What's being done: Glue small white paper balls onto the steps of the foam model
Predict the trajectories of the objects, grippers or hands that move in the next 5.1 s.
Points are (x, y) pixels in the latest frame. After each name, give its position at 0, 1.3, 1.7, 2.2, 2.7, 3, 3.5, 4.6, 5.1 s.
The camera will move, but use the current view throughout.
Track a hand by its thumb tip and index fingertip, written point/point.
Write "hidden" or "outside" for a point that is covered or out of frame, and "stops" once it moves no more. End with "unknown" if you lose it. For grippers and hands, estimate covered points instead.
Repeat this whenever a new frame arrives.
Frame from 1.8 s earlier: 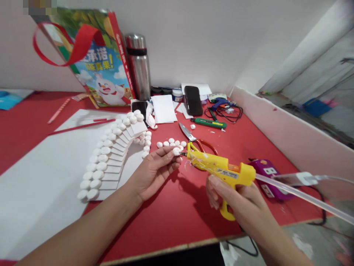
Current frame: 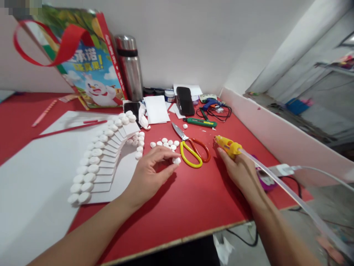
small white paper ball: (176, 160) (177, 161) (169, 161) (129, 142) (130, 144) (130, 146) (131, 148) hidden hidden
left hand: (177, 163)/(181, 158) (178, 163)/(180, 159) (166, 161)/(168, 161) (128, 155)/(127, 160) (128, 153)/(131, 146) (129, 151)/(130, 146) (122, 164)/(129, 153) (129, 164)/(132, 149) (130, 164)/(134, 150)
right hand: (220, 147)/(220, 151) (227, 164)/(234, 154) (232, 176)/(249, 157) (174, 164)/(174, 141) (148, 143)/(139, 141) (150, 144)/(141, 142) (150, 145)/(139, 143) (145, 147)/(132, 146) (143, 150)/(133, 151)

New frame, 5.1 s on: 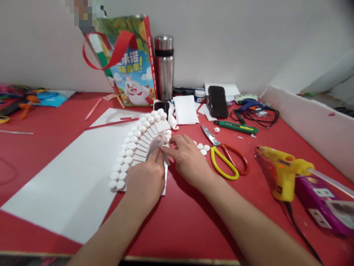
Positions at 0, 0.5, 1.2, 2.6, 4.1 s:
small white paper ball: hidden hidden hidden (204, 149) (193, 153)
left hand: (158, 163)/(162, 150) (158, 163)/(161, 151) (162, 166)/(164, 152) (199, 157)/(195, 150) (191, 155)/(193, 147)
right hand: (172, 151)/(162, 151) (178, 150)/(163, 142) (179, 148)/(164, 138) (207, 154)/(207, 150) (261, 187)/(262, 190)

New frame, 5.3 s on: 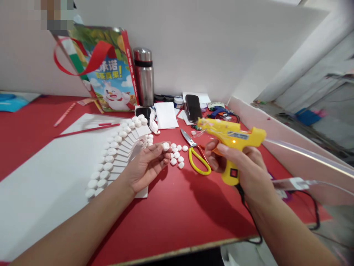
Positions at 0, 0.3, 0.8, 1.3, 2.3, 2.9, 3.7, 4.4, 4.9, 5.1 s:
yellow hot glue gun: (232, 139) (210, 153) (201, 158) (200, 157) (201, 157) (201, 156) (235, 147) (235, 154) stops
small white paper ball: (165, 146) (163, 143) (164, 143) (164, 144) (164, 143) (165, 145) (168, 146) (174, 155) (173, 159) (163, 159)
left hand: (166, 146)/(168, 146) (163, 143)/(163, 145) (163, 143)/(163, 145) (165, 144)/(165, 146) (164, 143)/(164, 144) (165, 144)/(163, 146) (168, 148)/(168, 145) (176, 156)/(175, 150) (173, 160)/(177, 152) (163, 161)/(166, 159)
right hand: (215, 145)/(210, 149) (198, 158)/(193, 164) (191, 164)/(190, 174) (189, 163)/(190, 175) (189, 164)/(193, 178) (190, 162)/(193, 174) (223, 149)/(218, 155) (225, 156)/(235, 169) (221, 191)/(226, 174) (184, 174)/(180, 164)

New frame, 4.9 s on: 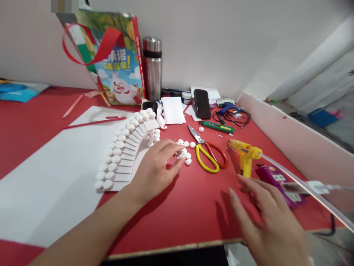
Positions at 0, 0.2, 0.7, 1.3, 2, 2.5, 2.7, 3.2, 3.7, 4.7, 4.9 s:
small white paper ball: (182, 155) (171, 154) hidden hidden (147, 153) (146, 144) hidden hidden hidden hidden hidden
left hand: (182, 156)/(186, 147) (171, 156)/(174, 154) (145, 150)/(145, 146) (147, 150)/(144, 153) (147, 154)/(148, 154) (131, 151)/(137, 148) (132, 151)/(139, 149) (137, 154)/(143, 151) (137, 154)/(142, 151) (139, 155)/(143, 152) (139, 156)/(144, 153)
right hand: (231, 190)/(237, 173) (193, 171)/(190, 160) (157, 154)/(153, 146) (152, 155)/(150, 152) (152, 158)/(149, 155) (149, 147)/(148, 142) (147, 144)/(146, 139) (145, 144)/(145, 138) (145, 144)/(147, 139) (151, 145)/(146, 141) (148, 147)/(145, 144)

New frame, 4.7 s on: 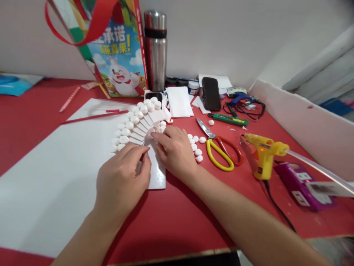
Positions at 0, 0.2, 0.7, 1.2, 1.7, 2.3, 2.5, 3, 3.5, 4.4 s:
yellow hot glue gun: (266, 151) (266, 151) (266, 151) (266, 151) (266, 151) (266, 151) (266, 151) (267, 150) (300, 138) (247, 133)
white foam staircase model: (134, 135) (134, 135) (134, 135) (138, 138) (141, 141) (134, 141) stops
small white paper ball: hidden hidden hidden hidden hidden hidden hidden hidden (204, 157) (186, 131)
left hand: (145, 153)/(149, 150) (145, 154)/(150, 151) (146, 156)/(151, 151) (159, 163)/(164, 156) (171, 177)/(170, 181) (190, 155)/(190, 160) (206, 163)/(202, 161) (200, 161)/(201, 166) (208, 160)/(209, 158) (187, 134)/(185, 127)
right hand: (157, 141)/(152, 137) (155, 144)/(151, 140) (151, 147)/(150, 139) (167, 148)/(161, 139) (203, 155)/(196, 153) (229, 149)/(220, 143) (248, 170)/(241, 166) (266, 163)/(268, 163) (274, 149)/(273, 159) (241, 139)/(231, 151)

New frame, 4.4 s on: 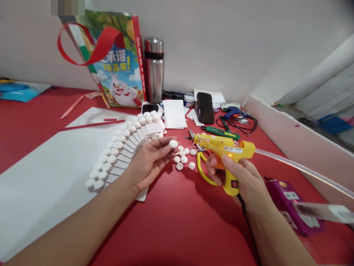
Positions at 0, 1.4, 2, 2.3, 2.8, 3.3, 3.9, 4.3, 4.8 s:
yellow hot glue gun: (228, 150) (230, 164) (225, 164) (226, 163) (225, 163) (226, 163) (226, 164) (225, 164) (235, 155)
small white paper ball: (174, 144) (179, 149) (180, 150) (180, 151) (179, 149) (178, 149) (179, 150) (178, 149) (184, 154)
left hand: (174, 147)/(173, 140) (178, 151)/(180, 145) (178, 151)/(181, 147) (180, 152)/(181, 148) (178, 152)/(179, 147) (177, 152)/(178, 146) (179, 153)/(179, 146) (178, 151)/(178, 145) (184, 156)/(184, 148)
right hand: (221, 156)/(213, 166) (223, 167)/(215, 180) (216, 167)/(214, 185) (217, 167)/(216, 187) (216, 168)/(218, 189) (217, 167)/(221, 189) (216, 168)/(221, 190) (216, 169)/(215, 187) (231, 155)/(219, 168)

